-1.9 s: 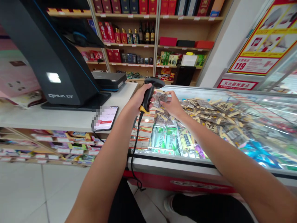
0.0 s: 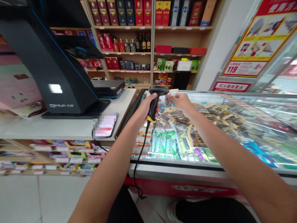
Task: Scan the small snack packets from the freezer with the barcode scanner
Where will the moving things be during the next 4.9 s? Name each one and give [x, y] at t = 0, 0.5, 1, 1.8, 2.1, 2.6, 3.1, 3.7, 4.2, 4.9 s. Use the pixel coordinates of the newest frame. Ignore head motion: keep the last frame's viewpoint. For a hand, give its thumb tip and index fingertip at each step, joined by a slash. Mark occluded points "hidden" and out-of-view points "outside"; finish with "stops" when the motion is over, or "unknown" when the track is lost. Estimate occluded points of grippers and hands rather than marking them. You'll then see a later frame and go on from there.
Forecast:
black and yellow barcode scanner: [154, 102] [173, 113] [170, 110] [180, 105] [202, 106] [199, 121] [195, 121] [193, 119] [191, 121] [185, 126]
small brown snack packet: [171, 99] [191, 95] [190, 100] [168, 115] [163, 122] [166, 118] [161, 117] [138, 113] [140, 117] [140, 117]
left hand: [157, 93]/[160, 102] [180, 106]/[179, 116] [175, 102]/[175, 112] [173, 112]/[168, 111] [169, 133]/[160, 122] [163, 122]/[161, 118] [156, 119]/[156, 114] [140, 111]/[142, 107] [163, 121]/[160, 120] [159, 119]/[156, 120]
right hand: [166, 95]/[173, 100] [185, 94]/[186, 96] [180, 99]/[183, 100] [174, 100]/[177, 101] [193, 102]/[194, 107] [190, 126]/[202, 127] [188, 129]/[200, 131] [187, 124]/[197, 129] [185, 129]/[195, 131] [185, 136]/[190, 135]

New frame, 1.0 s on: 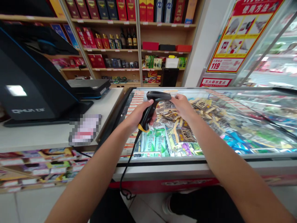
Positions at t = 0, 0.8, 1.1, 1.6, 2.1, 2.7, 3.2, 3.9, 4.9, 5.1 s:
black and yellow barcode scanner: [151, 108] [162, 103] [183, 102] [182, 118] [179, 118] [178, 116] [175, 118] [169, 124] [187, 109] [184, 111]
small brown snack packet: [172, 97] [148, 114] [148, 122] [151, 117] [146, 116] [123, 114] [124, 118] stops
small brown snack packet: hidden hidden hidden hidden hidden [150, 119] [150, 117] [147, 120] [136, 116] [136, 116]
left hand: [155, 99]/[157, 110] [156, 110]/[151, 109] [155, 132]/[147, 121] [149, 121]/[147, 117] [142, 119]/[141, 114] [125, 111]/[127, 107] [150, 119]/[147, 119] [144, 118]/[142, 119] [160, 120]/[160, 112] [156, 116]/[158, 117]
right hand: [164, 96]/[167, 97] [156, 98]/[159, 99] [175, 99]/[176, 104] [174, 123]/[185, 123] [173, 127]/[184, 128] [171, 122]/[181, 126] [170, 126]/[180, 127] [170, 134]/[174, 133] [178, 111]/[180, 113] [176, 114]/[181, 116]

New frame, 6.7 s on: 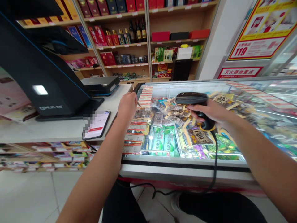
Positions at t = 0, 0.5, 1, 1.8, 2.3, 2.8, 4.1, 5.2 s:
black and yellow barcode scanner: [197, 105] [196, 105] [194, 111] [191, 112] [197, 105] [196, 105] [193, 107] [191, 112]
small brown snack packet: [136, 101] [137, 104] [138, 107] [138, 107] hidden hidden hidden hidden
small brown snack packet: hidden hidden [166, 111] [165, 106] [142, 106] [139, 106] stops
small brown snack packet: hidden hidden hidden hidden [180, 113] [181, 114] [144, 96] [142, 102]
left hand: [133, 100]/[137, 102] [150, 109]/[153, 104] [168, 119]/[164, 115] [163, 114]/[163, 104] [145, 107]/[139, 106] [180, 119]/[179, 112] [144, 98]/[145, 99] [161, 115]/[162, 102]
right hand: [185, 110]/[190, 110] [185, 110]/[190, 111] [184, 117]/[193, 119] [182, 120]/[192, 121] [186, 110]/[194, 111] [184, 113]/[195, 113] [184, 115]/[187, 113] [183, 120]/[196, 124]

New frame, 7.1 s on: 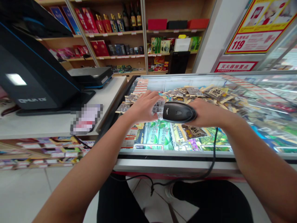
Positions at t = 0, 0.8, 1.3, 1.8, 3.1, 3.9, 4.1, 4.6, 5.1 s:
black and yellow barcode scanner: [180, 113] [200, 88] [195, 96] [184, 105] [224, 75] [190, 105] [189, 107] [205, 88] [229, 79]
small brown snack packet: [158, 109] [143, 99] [142, 105] hidden hidden hidden hidden hidden hidden
brown snack packet with yellow edges: [194, 131] [194, 131] [194, 131] [159, 109] [149, 108] hidden hidden hidden hidden
small brown snack packet: hidden hidden hidden hidden [201, 116] [155, 107] stops
left hand: [156, 114]/[164, 102] [148, 101]/[142, 93] [186, 136]/[186, 126] [152, 102]/[146, 109] [181, 120]/[191, 114] [150, 98]/[151, 101] [147, 98]/[148, 100] [148, 101]/[150, 97] [199, 121]/[203, 111]
right hand: [181, 124]/[188, 122] [186, 95]/[192, 97] [184, 105]/[191, 107] [186, 116]/[186, 113] [212, 71]/[208, 76] [191, 117]/[196, 115] [190, 119]/[192, 116] [195, 100]/[198, 102] [219, 78]/[213, 82]

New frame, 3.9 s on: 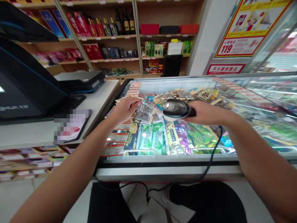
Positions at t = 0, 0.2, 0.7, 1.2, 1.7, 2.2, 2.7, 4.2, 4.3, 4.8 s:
black and yellow barcode scanner: [179, 110] [178, 111] [191, 93] [212, 84] [191, 98] [188, 101] [192, 96] [184, 109] stops
small brown snack packet: hidden hidden hidden [193, 113] [153, 95] [145, 94] [137, 104] [123, 102] stops
small brown snack packet: hidden hidden hidden hidden [182, 113] [182, 113] [182, 113] [153, 113] [153, 112] [149, 111]
left hand: [140, 103]/[142, 105] [137, 103]/[139, 105] [139, 106]/[141, 102] [189, 124]/[193, 115] [142, 94]/[148, 89] [132, 90]/[140, 88] [140, 104]/[141, 103] [147, 101]/[150, 104] [146, 101]/[149, 104] [143, 99]/[148, 103]
right hand: [180, 122]/[185, 119] [179, 124]/[181, 120] [182, 105]/[186, 106] [203, 84]/[199, 87] [184, 106]/[188, 109] [180, 106]/[189, 111] [183, 100]/[186, 104] [180, 122]/[194, 123] [181, 121]/[194, 123] [183, 123]/[192, 123]

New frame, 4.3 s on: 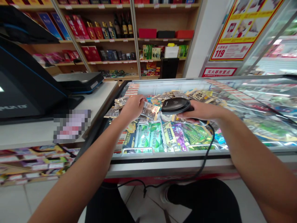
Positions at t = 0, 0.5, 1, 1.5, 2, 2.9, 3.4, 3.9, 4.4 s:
black and yellow barcode scanner: [179, 107] [179, 107] [175, 105] [189, 90] [188, 93] [181, 100] [181, 99] [182, 101] [180, 109]
small brown snack packet: [150, 111] [147, 110] [131, 102] [126, 102] [126, 102] hidden hidden hidden hidden
small brown snack packet: hidden hidden hidden [178, 109] [175, 110] [147, 89] [133, 102] [136, 105] [139, 105]
left hand: [143, 101]/[147, 103] [141, 99]/[146, 103] [124, 96]/[126, 98] [170, 120]/[171, 119] [174, 125]/[177, 117] [141, 91]/[144, 86] [134, 98]/[135, 95] [136, 102]/[138, 100] [140, 102]/[139, 98]
right hand: [177, 119]/[189, 120] [179, 120]/[186, 120] [175, 115]/[179, 113] [181, 96]/[185, 102] [179, 98]/[184, 102] [172, 104]/[179, 109] [173, 104]/[176, 106] [176, 110]/[183, 110] [177, 117]/[184, 118]

